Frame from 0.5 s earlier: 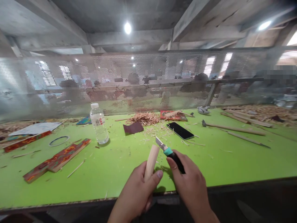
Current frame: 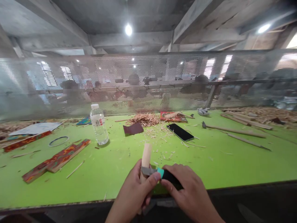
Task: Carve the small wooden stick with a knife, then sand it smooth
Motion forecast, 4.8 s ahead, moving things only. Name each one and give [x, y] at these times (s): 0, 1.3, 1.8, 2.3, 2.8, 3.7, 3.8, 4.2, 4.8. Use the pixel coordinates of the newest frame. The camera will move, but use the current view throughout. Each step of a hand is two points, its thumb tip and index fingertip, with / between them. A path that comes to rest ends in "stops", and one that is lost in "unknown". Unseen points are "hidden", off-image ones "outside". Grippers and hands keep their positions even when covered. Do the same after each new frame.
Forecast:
black and teal utility knife: [164, 175] [164, 175] [164, 169] [163, 171] [163, 172] [168, 157] [167, 157] [167, 157] [169, 159]
left hand: [161, 172]/[154, 172] [164, 173]/[156, 172] [156, 164]/[155, 173] [160, 168]/[153, 172] [158, 166]/[153, 176] [159, 166]/[154, 176] [158, 166]/[153, 176] [158, 166]/[153, 175] [157, 169]/[154, 172]
right hand: [162, 181]/[163, 171] [161, 179]/[162, 167] [161, 173]/[163, 161] [160, 177]/[161, 168] [160, 178]/[162, 166] [166, 164]/[169, 157] [166, 164]/[169, 158] [166, 166]/[169, 158] [167, 167]/[170, 158]

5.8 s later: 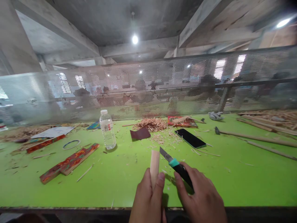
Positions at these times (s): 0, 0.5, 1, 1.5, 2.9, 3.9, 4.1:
black and teal utility knife: [177, 167] [176, 165] [175, 166] [180, 168] [178, 173] [174, 184] [173, 185]
left hand: [162, 171]/[163, 181] [164, 171]/[163, 181] [161, 171]/[162, 179] [163, 176]/[163, 177] [161, 177]/[157, 164] [167, 180]/[164, 175] [167, 183]/[163, 171]
right hand: [176, 176]/[179, 165] [175, 175]/[178, 164] [176, 175]/[178, 164] [178, 179]/[180, 167] [177, 183]/[178, 170] [171, 191]/[172, 176] [171, 193]/[171, 178]

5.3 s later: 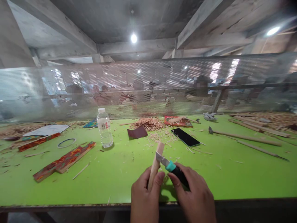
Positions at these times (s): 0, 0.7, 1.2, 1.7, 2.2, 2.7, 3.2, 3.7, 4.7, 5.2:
black and teal utility knife: [174, 170] [170, 178] [173, 169] [170, 170] [171, 171] stops
left hand: [161, 171]/[162, 176] [162, 172]/[162, 179] [161, 170]/[162, 182] [157, 169]/[160, 173] [164, 172]/[161, 176] stops
right hand: [170, 176]/[174, 167] [166, 183]/[168, 172] [170, 176]/[173, 166] [167, 177]/[172, 168] [167, 178]/[171, 169] stops

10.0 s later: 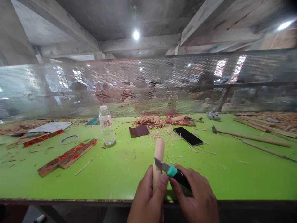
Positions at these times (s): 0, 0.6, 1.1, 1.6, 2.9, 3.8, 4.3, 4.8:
small pale wooden stick: [157, 168] [157, 170] [151, 167] [157, 170] [161, 170] [155, 166] [158, 166] [152, 165]
black and teal utility knife: [175, 173] [177, 175] [175, 175] [175, 180] [182, 168] [174, 169] [174, 176] [172, 179]
left hand: [166, 174]/[166, 176] [169, 175]/[168, 182] [164, 173]/[162, 172] [172, 181]/[166, 184] [171, 175]/[166, 191] [164, 172]/[160, 169] [166, 171]/[165, 181] [164, 171]/[161, 176]
right hand: [170, 180]/[174, 170] [171, 181]/[175, 171] [170, 182]/[174, 171] [171, 188]/[172, 174] [178, 172]/[181, 163] [170, 177]/[173, 166] [169, 182]/[172, 169] [169, 186]/[170, 172]

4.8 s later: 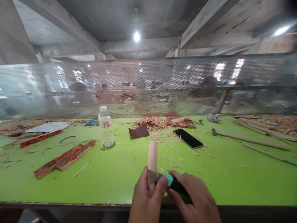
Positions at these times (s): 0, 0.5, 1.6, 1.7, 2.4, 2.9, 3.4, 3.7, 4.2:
small pale wooden stick: [152, 168] [154, 168] [154, 173] [150, 168] [152, 167] [153, 164] [151, 163] [147, 165] [144, 185]
black and teal utility knife: [172, 183] [173, 181] [182, 165] [181, 167] [173, 173] [172, 177] [174, 174] stops
left hand: [165, 174]/[161, 179] [165, 174]/[162, 182] [165, 179]/[162, 192] [156, 173]/[160, 180] [161, 175]/[157, 165] [158, 179]/[155, 163] [158, 178]/[154, 167] [152, 174]/[146, 172] [143, 169]/[144, 170]
right hand: [169, 190]/[170, 174] [169, 188]/[172, 173] [180, 170]/[181, 162] [177, 173]/[179, 163] [170, 182]/[173, 169] [169, 185]/[172, 172] [171, 183]/[174, 171] [172, 181]/[175, 170] [172, 181]/[174, 170]

